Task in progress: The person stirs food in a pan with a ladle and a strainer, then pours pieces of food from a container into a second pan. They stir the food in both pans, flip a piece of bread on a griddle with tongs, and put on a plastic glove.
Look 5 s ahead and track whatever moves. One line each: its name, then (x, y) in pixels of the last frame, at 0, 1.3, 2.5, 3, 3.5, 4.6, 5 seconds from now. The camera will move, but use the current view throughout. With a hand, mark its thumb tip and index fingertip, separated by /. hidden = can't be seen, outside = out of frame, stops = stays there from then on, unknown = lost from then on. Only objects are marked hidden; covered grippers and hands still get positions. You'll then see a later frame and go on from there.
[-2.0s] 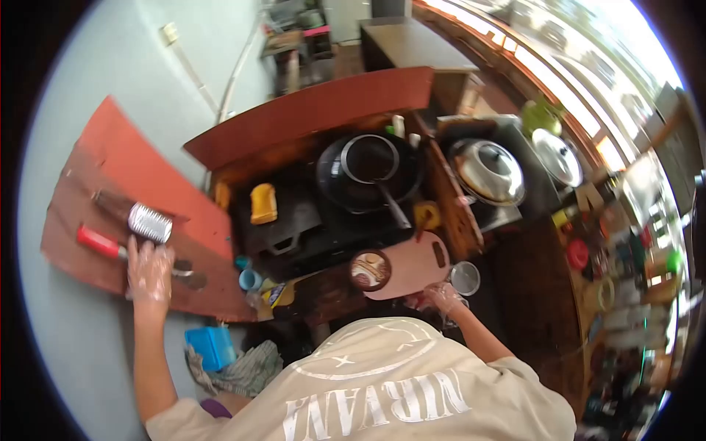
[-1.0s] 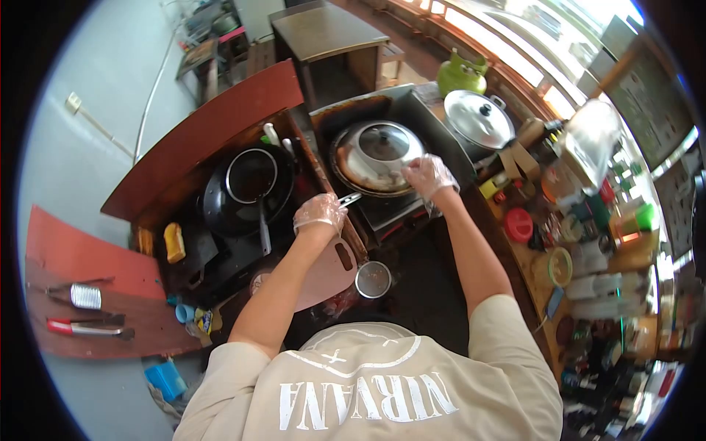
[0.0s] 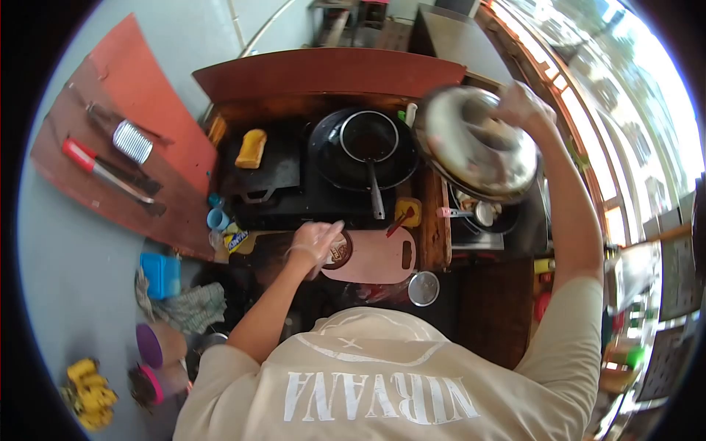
domed steel lid with glass top: (477, 143) (252, 160) (261, 160) stops
long-handled mesh strainer: (370, 137) (370, 137) (361, 127) (445, 115) (513, 167) (507, 191) (501, 182)
steel ladle with pink handle tip: (474, 213) (474, 213) (474, 213) (475, 220) (502, 215) (513, 195) (501, 192)
batch of orange and white food pieces: (468, 202) (468, 202) (468, 202) (468, 202) (468, 202) (490, 206) (485, 200)
left hand: (340, 227)/(335, 239) (241, 307)/(238, 298) (359, 246)/(360, 232) (458, 216)/(446, 202) (479, 204)/(471, 199) (488, 198)/(482, 198) (475, 187)/(469, 185)
right hand: (495, 107)/(506, 101) (241, 142)/(244, 143) (400, 231)/(406, 218) (485, 242)/(475, 231) (530, 261)/(535, 256) (534, 257)/(531, 263) (517, 273)/(520, 263)

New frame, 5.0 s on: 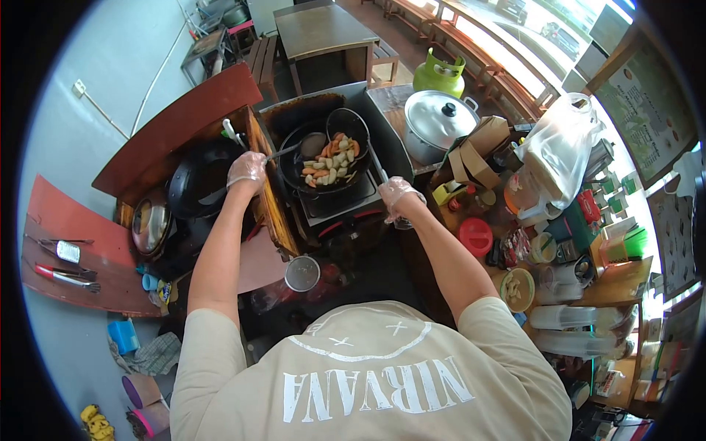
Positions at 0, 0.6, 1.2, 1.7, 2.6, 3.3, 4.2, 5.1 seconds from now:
long-handled mesh strainer: (347, 133) (347, 143) (347, 144) (348, 145) (337, 158) (347, 147) (343, 151) (327, 162)
steel ladle with pink handle tip: (306, 147) (306, 184) (294, 139) (306, 187) (306, 138) (294, 162) (288, 163) (275, 158)
left hand: (263, 161)/(261, 162) (274, 191)/(272, 191) (261, 159)/(259, 160) (270, 190)/(269, 192) (272, 163)/(269, 166) (263, 179)/(259, 182) (258, 181)/(255, 184) (227, 211)/(226, 203)
right hand: (384, 216)/(385, 204) (384, 215)/(387, 214) (382, 203)/(386, 203) (391, 234)/(386, 223) (377, 208)/(377, 215) (384, 202)/(384, 207) (386, 200)/(386, 208) (368, 219)/(362, 227)

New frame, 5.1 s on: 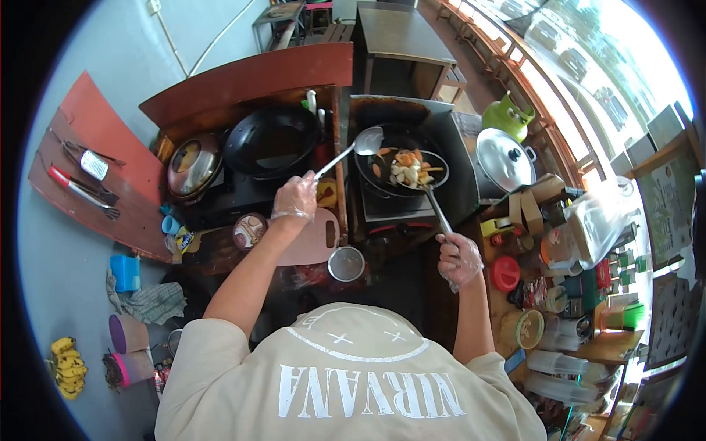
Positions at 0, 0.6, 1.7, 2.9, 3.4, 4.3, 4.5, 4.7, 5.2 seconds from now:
long-handled mesh strainer: (419, 170) (338, 115) (247, 113) (355, 90) (426, 133) (438, 165) (443, 162) (450, 154) (461, 152)
steel ladle with pink handle tip: (360, 147) (239, 126) (220, 144) (306, 143) (381, 140) (417, 154) (392, 143) (390, 158) (404, 160)
batch of orange and white food pieces: (410, 168) (363, 115) (277, 147) stops
left hand: (313, 183)/(312, 174) (207, 183)/(210, 182) (198, 196)/(196, 190) (267, 207)/(267, 206) (348, 151)/(343, 152) (380, 159)/(377, 158) (366, 152)/(362, 155) (358, 172)/(358, 172) (385, 182)/(386, 183)
right hand: (448, 234)/(442, 239) (385, 200)/(373, 205) (291, 187)/(305, 186) (404, 182)/(404, 185) (462, 193)/(465, 196) (481, 207)/(479, 212) (480, 206)/(478, 212) (484, 205)/(483, 210) (497, 208)/(493, 213)

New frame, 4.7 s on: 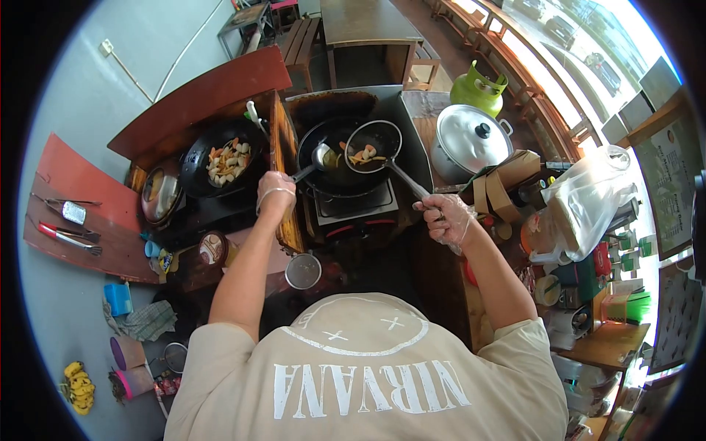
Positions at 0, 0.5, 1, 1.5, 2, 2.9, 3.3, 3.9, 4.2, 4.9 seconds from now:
long-handled mesh strainer: (373, 147) (385, 143) (380, 153) (366, 154) (377, 143) (365, 154) (358, 154) (330, 134) (257, 114) (234, 128)
steel ladle with pink handle tip: (319, 161) (342, 158) (334, 144) (319, 148) (339, 163) (326, 145) (327, 148) (209, 144) (176, 163) (202, 174)
left hand: (285, 182)/(286, 181) (322, 186)/(324, 186) (307, 180)/(310, 181) (295, 191)/(295, 190) (315, 189)/(317, 193) (285, 179)/(290, 182) (270, 194)/(272, 186) (171, 198)/(173, 195) (157, 197)/(156, 194) (170, 190)/(172, 190)
right hand: (424, 201)/(422, 207) (435, 204)/(429, 211) (427, 211)/(420, 218) (409, 206)/(404, 211) (425, 206)/(418, 212) (392, 217)/(385, 223) (361, 226)/(353, 231) (292, 234)/(285, 238) (221, 217)/(225, 219) (219, 222)/(231, 221)

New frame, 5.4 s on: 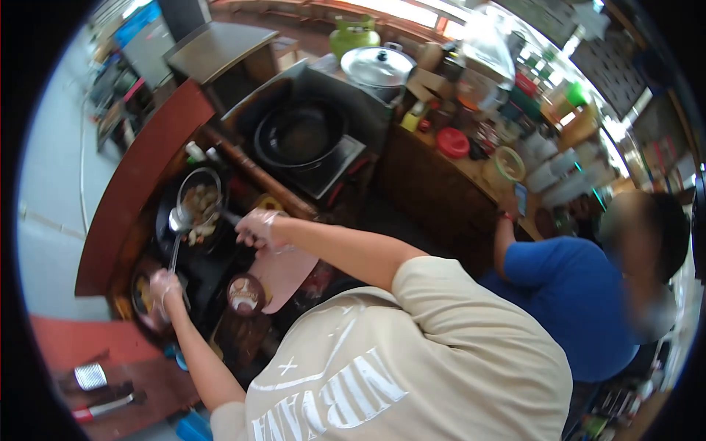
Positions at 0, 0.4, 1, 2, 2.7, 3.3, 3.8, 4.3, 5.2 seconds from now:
round yellowish plastic container: (504, 168) (504, 168) (503, 163) (324, 100) (270, 115) (278, 116) (274, 120) (287, 125) (313, 95)
batch of pale food pieces: hidden (513, 161) (506, 160) (328, 98) (266, 127) (266, 136) (257, 148) (264, 156) (303, 139)
left hand: (168, 272)/(166, 273) (181, 273)/(169, 276) (209, 154)/(198, 150) (311, 82)/(302, 87) (242, 114)/(242, 117) (254, 113)/(249, 117) (245, 120)/(243, 123) (271, 121)/(249, 120) (306, 115)/(315, 86)
right hand: (239, 228)/(241, 238) (412, 162)/(405, 164) (506, 173)/(507, 176) (380, 91)/(372, 94) (347, 185)/(344, 187) (347, 183)/(346, 184) (348, 182)/(346, 183) (358, 183)/(356, 186) (460, 249)/(457, 248)

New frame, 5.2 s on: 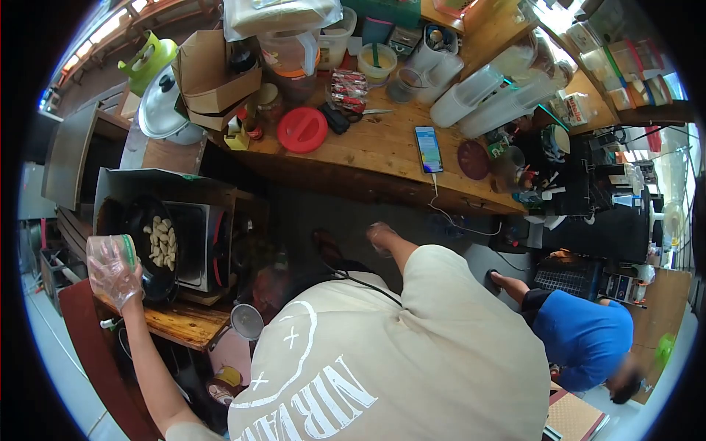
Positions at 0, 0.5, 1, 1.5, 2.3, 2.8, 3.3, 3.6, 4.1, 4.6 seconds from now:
long-handled mesh strainer: (135, 350) (135, 350) (135, 350) (135, 350) (135, 350) (135, 350) (134, 353) (120, 345) (118, 339) (122, 336)
steel ladle with pink handle tip: (153, 382) (153, 382) (153, 382) (153, 382) (153, 382) (153, 382) (152, 403) (156, 397) (144, 386) (142, 402)
round yellowish plastic container: (114, 262) (115, 264) (344, 155) (385, 125) stops
batch of orange and white food pieces: (147, 355) (147, 355) (147, 355) (147, 355) (147, 355) (147, 355) (147, 355) (147, 355) (147, 374) (149, 385)
left hand: (131, 265)/(110, 241) (103, 265)/(93, 262) (318, 155)/(318, 149) (364, 141)/(349, 140) (265, 356)/(262, 356) (186, 438)/outside (183, 434)/(183, 433) (185, 432)/(186, 431) (171, 416)/(172, 414) (170, 427)/(172, 426)
right hand: (376, 240)/(372, 238) (408, 264)/(407, 263) (443, 214)/(441, 215) (450, 245)/(448, 246) (385, 213)/(387, 213) (236, 365)/(250, 361) (170, 401)/(172, 401) (168, 381)/(172, 379) (176, 371)/(169, 364) (170, 363)/(170, 356)

